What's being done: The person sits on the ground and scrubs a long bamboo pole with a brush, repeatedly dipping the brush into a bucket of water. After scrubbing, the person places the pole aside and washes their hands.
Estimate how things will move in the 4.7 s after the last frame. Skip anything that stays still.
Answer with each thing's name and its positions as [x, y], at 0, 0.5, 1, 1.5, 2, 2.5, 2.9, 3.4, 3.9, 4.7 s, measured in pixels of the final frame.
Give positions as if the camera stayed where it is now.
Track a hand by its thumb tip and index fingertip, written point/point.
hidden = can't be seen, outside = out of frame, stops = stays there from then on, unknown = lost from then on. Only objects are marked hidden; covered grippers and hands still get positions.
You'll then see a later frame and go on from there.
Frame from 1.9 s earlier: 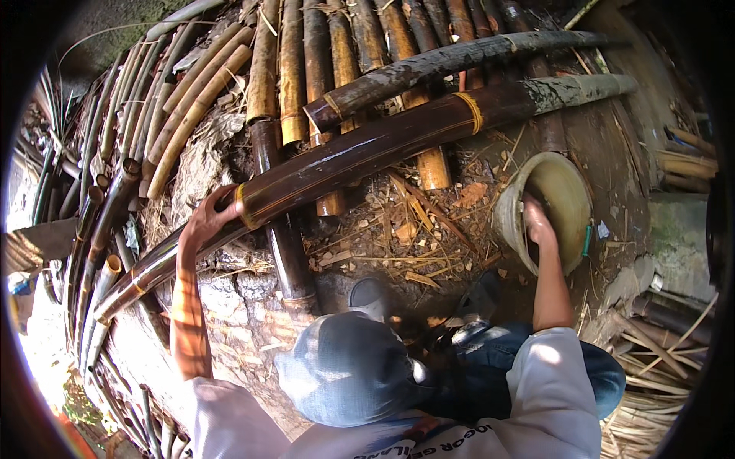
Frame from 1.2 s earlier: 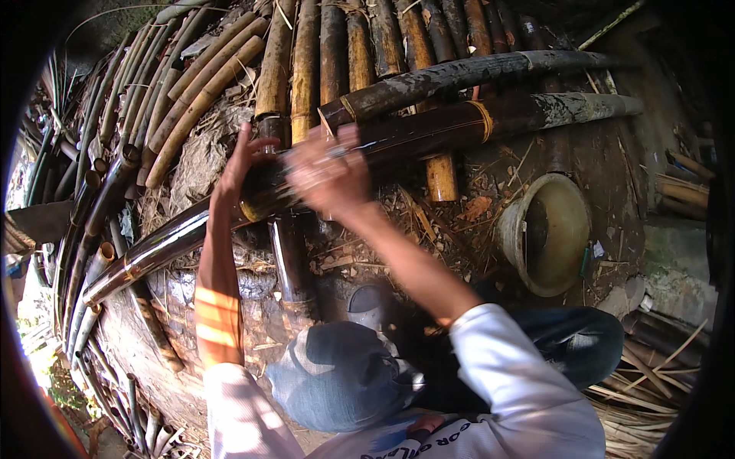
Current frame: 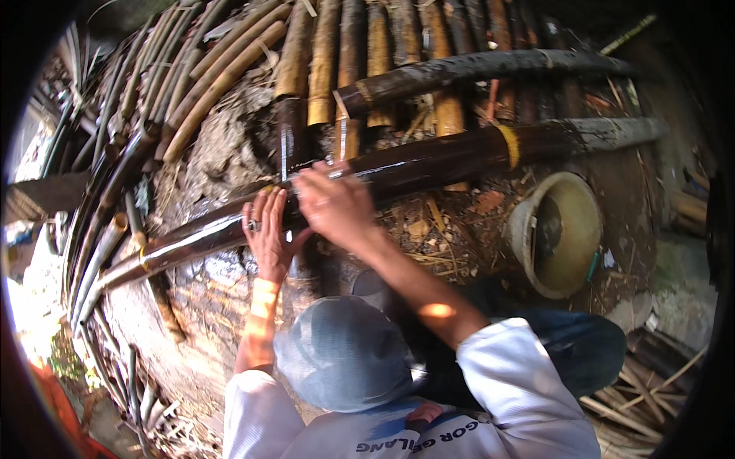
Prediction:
long dark bamboo pole with yellow nodes: [345, 187] [291, 182] [342, 193] [283, 179] [252, 212] [312, 183] [328, 173] [336, 171] [337, 151] [340, 150]
silvery scouring pad: [325, 193] [360, 148] [543, 147] [535, 120] [512, 122] [439, 125] [427, 120] [540, 83] [588, 260] [603, 272]
pale green plastic bucket: [556, 234] [556, 234] [556, 234] [556, 234] [556, 234] [556, 234] [556, 234] [556, 234] [547, 229] [572, 240]
left hand: [306, 233]/[271, 194] [232, 233]/[211, 188] [243, 250]/[216, 232] [424, 177]/[399, 120] [385, 199]/[364, 138] [252, 248]/[225, 205] [243, 254]/[223, 209] [243, 256]/[217, 215] [238, 246]/[220, 197] [271, 233]/[245, 180]
right hand: [316, 185]/[313, 172] [334, 145]/[345, 136] [525, 126]/[529, 120] [523, 105]/[531, 98] [513, 102]/[515, 94] [424, 115]/[425, 105] [409, 119]/[410, 113] [532, 78]/[535, 73] [582, 240]/[596, 243] [603, 249]/[610, 249]

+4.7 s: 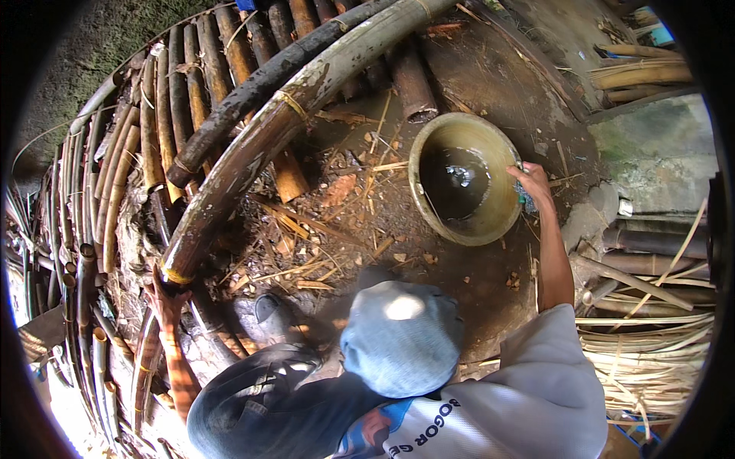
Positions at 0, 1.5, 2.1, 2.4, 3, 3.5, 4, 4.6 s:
long dark bamboo pole with yellow nodes: [212, 207] [221, 225] [213, 250] [215, 252] [220, 245] [228, 241] [232, 243] [243, 238]
silvery scouring pad: [526, 193] [189, 256] [190, 258] [242, 178] [191, 268] [205, 255] [213, 246] [230, 219]
left hand: [189, 296]/[152, 263] [201, 301]/[166, 277] [198, 315]/[163, 295] [199, 317]/[165, 294] [207, 306]/[169, 289] [207, 313]/[169, 293] [205, 320]/[171, 296] [200, 324]/[168, 304]
right hand: [509, 170]/[525, 165] [180, 268]/[171, 258] [182, 254]/[184, 249] [230, 182]/[237, 179] [184, 266]/[183, 255] [201, 261]/[199, 251] [210, 245]/[211, 235] [221, 222]/[225, 211]

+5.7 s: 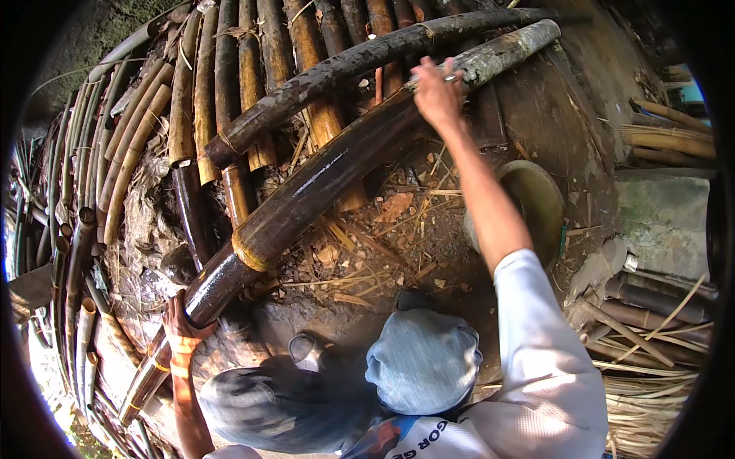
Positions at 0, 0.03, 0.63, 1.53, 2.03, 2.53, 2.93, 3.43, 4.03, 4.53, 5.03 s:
long dark bamboo pole with yellow nodes: [281, 218] [278, 221] [287, 222] [283, 224] [280, 214] [286, 221] [295, 211] [302, 228] [290, 219] hidden hidden
silvery scouring pad: [434, 86] [417, 96] [413, 100] [337, 151] [340, 142] [353, 147] [440, 94] [459, 98] [419, 114] [457, 91] [475, 94]
left hand: [209, 327]/[178, 294] [209, 327]/[178, 295] [220, 324]/[183, 301] [216, 325]/[179, 301] [205, 318]/[170, 294] [209, 314]/[174, 304] [209, 326]/[173, 298] [212, 333]/[181, 321] [196, 333]/[168, 314] unknown
right hand: [397, 91]/[397, 78] [395, 95]/[394, 80] [399, 97]/[392, 89] [319, 147]/[323, 147] [321, 144]/[329, 147] [330, 149]/[339, 154] [410, 86]/[411, 80] [436, 94]/[439, 92] [409, 116]/[403, 99] [439, 83]/[436, 76] [452, 88]/[448, 80]

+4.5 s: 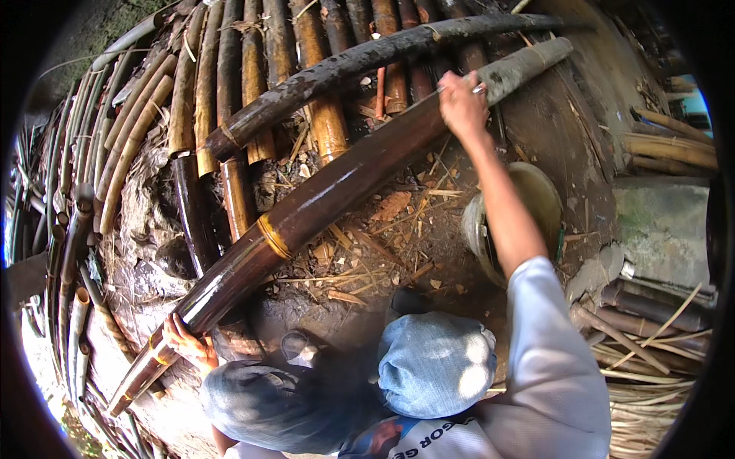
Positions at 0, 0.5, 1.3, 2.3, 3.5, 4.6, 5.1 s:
long dark bamboo pole with yellow nodes: hidden hidden hidden [285, 184] [233, 201] [190, 254] [240, 215]
silvery scouring pad: [462, 96] [480, 100] [423, 135] [508, 216] [381, 100] [256, 167] [207, 222]
right hand: [445, 87]/[442, 80] [457, 92]/[454, 84] [400, 127]/[397, 125] [498, 203]/[503, 196] [352, 106]/[357, 87] [240, 180]/[237, 164] [196, 243]/[190, 228]

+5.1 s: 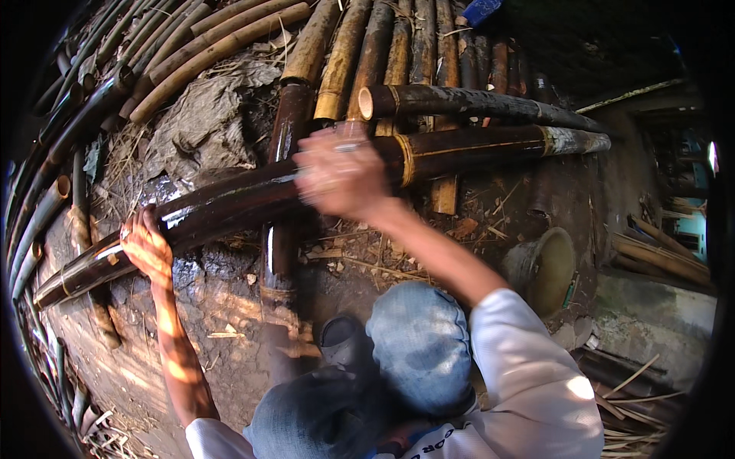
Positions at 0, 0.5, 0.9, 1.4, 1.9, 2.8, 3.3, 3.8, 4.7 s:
long dark bamboo pole with yellow nodes: [333, 174] [368, 175] [403, 204] [418, 207] [409, 198] [414, 210] [411, 208] [397, 209] [413, 214]
silvery scouring pad: [333, 163] [395, 180] [472, 174] [555, 175] [529, 167] [551, 171] [558, 166] [483, 185] [421, 200]
left hand: [141, 214]/[146, 210] [148, 252]/[135, 235] [315, 255]/[296, 190] [352, 258]/[348, 199] [349, 252]/[336, 191] [338, 270]/[342, 218] [338, 255]/[350, 221] [328, 273]/[323, 208] [317, 248]/[319, 232]
right hand: [305, 179]/[305, 159] [387, 171]/[387, 155] [465, 170]/[465, 169] [548, 167]/[549, 162] [534, 163]/[534, 153] [542, 162]/[540, 155] [547, 157]/[543, 152] [471, 181]/[466, 173] [427, 197]/[418, 196]

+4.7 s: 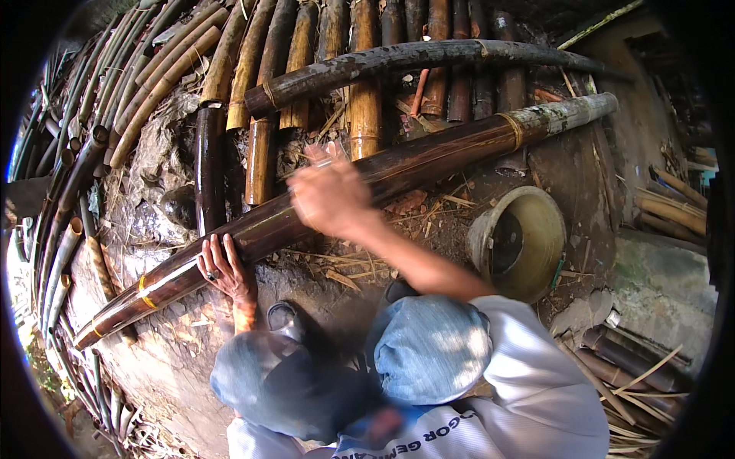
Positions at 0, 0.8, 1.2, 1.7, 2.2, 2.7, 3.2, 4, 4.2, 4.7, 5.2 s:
long dark bamboo pole with yellow nodes: [327, 199] [319, 204] [317, 201] [311, 199] [323, 155] [279, 148] [293, 116] [327, 112] [315, 149] [303, 164] [306, 153]
silvery scouring pad: [322, 184] [445, 144] [278, 218] [269, 219] [546, 147] [465, 116] [340, 93] [351, 112] [411, 107] [321, 148] [291, 156]
left hand: [238, 246]/[228, 233] [239, 258]/[232, 238] [241, 258]/[237, 236] [247, 253]/[230, 228] [257, 222]/[226, 179] [186, 132]/[244, 114] [242, 106]/[254, 103] [297, 150]/[285, 104] [240, 213]/[226, 162] [178, 254]/[162, 215] [189, 254]/[165, 210]
right hand: [322, 181]/[322, 180] [415, 136]/[413, 134] [274, 225]/[269, 210] [264, 221]/[262, 204] [558, 133]/[552, 127] [485, 235]/[490, 228] [332, 95]/[330, 80] [337, 112]/[341, 91] [390, 111]/[391, 94] [315, 142]/[317, 134] [281, 158]/[288, 153]

